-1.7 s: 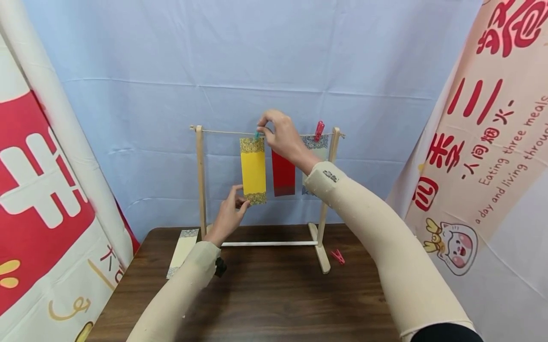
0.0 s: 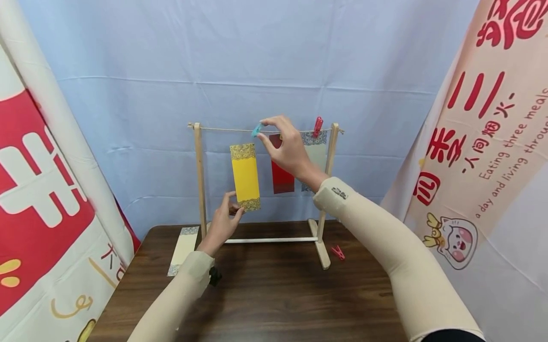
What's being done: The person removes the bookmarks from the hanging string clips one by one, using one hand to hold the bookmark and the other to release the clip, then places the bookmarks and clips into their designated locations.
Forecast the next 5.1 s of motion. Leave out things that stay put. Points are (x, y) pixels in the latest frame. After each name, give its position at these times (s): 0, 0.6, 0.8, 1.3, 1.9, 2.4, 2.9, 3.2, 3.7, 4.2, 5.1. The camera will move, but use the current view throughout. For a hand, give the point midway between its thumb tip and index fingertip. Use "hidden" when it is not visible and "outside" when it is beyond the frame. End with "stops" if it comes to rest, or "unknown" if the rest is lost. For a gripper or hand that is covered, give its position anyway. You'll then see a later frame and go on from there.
yellow bookmark: (246, 178) (243, 184) (242, 185) (238, 190) (236, 196) (233, 201) (231, 207) (230, 210) (225, 214) (222, 221) (208, 228)
teal clothespin: (257, 130) (263, 142) (265, 145) (271, 154) (277, 166) (279, 176) (281, 186) (284, 191) (292, 198) (303, 204) (322, 215)
left hand: (248, 201) (245, 207) (244, 208) (242, 213) (239, 219) (236, 223) (234, 230) (232, 232) (226, 237) (222, 243) (208, 252)
right hand: (266, 130) (273, 143) (274, 147) (280, 155) (285, 167) (285, 176) (287, 187) (291, 192) (298, 198) (308, 204) (328, 214)

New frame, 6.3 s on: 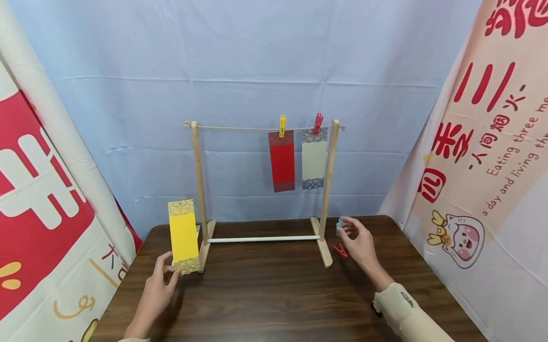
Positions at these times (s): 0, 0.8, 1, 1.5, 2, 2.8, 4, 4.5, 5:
yellow bookmark: (184, 237) (175, 239) (175, 240) (174, 241) (175, 244) (178, 248) (185, 249) stops
teal clothespin: (340, 224) (343, 226) (343, 227) (345, 229) (347, 232) (348, 237) (350, 242) stops
left hand: (184, 261) (173, 264) (172, 265) (171, 264) (171, 265) (171, 266) (177, 265) stops
right hand: (345, 223) (349, 225) (348, 226) (352, 229) (354, 231) (353, 236) (355, 241) stops

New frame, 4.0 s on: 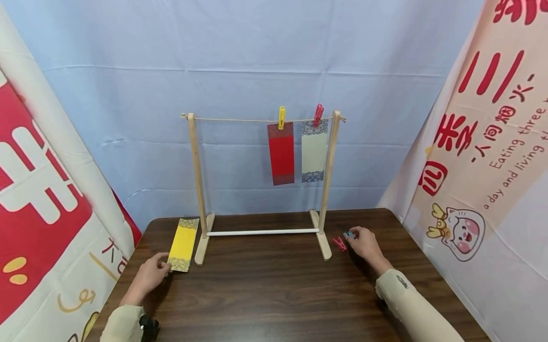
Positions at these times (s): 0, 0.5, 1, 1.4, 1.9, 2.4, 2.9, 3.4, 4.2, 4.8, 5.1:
left hand: (176, 258) (176, 259) (175, 261) (175, 263) (175, 263) (175, 263) (176, 265) (181, 261) (190, 254) (197, 247) (204, 243)
right hand: (355, 234) (354, 234) (353, 236) (354, 237) (353, 238) (353, 237) (354, 234) (351, 229) (344, 225) (335, 221) (330, 218)

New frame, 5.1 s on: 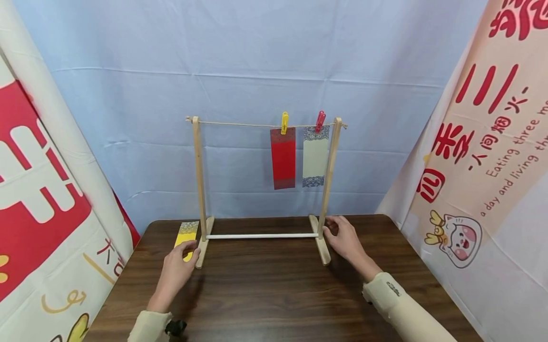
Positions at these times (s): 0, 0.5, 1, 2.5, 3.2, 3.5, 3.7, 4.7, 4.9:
left hand: (204, 245) (217, 239) (226, 235) (244, 220) (253, 211) (255, 208) (257, 205) (267, 199) (269, 196)
right hand: (330, 223) (325, 217) (319, 210) (305, 177) (299, 161) (300, 153) (300, 148) (299, 128) (296, 125)

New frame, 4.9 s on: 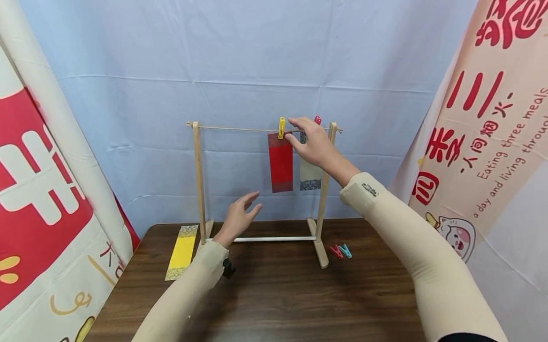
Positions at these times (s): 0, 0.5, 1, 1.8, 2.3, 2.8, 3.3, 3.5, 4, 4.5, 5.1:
red bookmark: (281, 162) (281, 162) (281, 162) (279, 167) (279, 168) (278, 169) (277, 168) (276, 168) (273, 168) (273, 169) (270, 173)
left hand: (268, 199) (273, 194) (276, 193) (283, 195) (280, 196) (278, 196) (276, 195) (275, 195) (273, 194) (273, 195) (270, 198)

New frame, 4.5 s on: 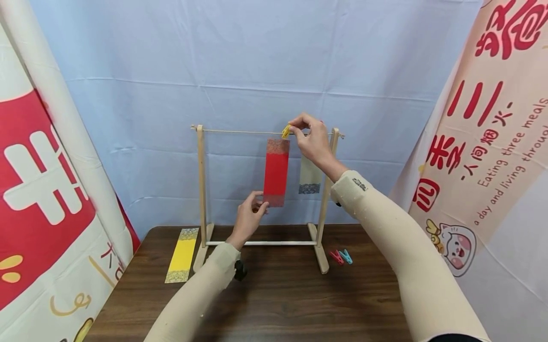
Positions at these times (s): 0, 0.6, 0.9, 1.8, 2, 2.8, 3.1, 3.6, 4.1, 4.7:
red bookmark: (276, 173) (272, 176) (272, 178) (265, 184) (262, 186) (255, 192) (252, 194) (247, 197) (247, 203) (243, 210)
yellow clothespin: (286, 132) (286, 130) (287, 130) (291, 133) (291, 137) (291, 152) (293, 157) (295, 167) (299, 178) (300, 189)
left hand: (275, 199) (272, 201) (271, 203) (264, 209) (262, 212) (256, 219) (254, 220) (250, 223) (249, 229) (245, 236)
right hand: (295, 126) (296, 126) (297, 127) (300, 132) (301, 136) (301, 152) (303, 156) (304, 166) (307, 176) (307, 187)

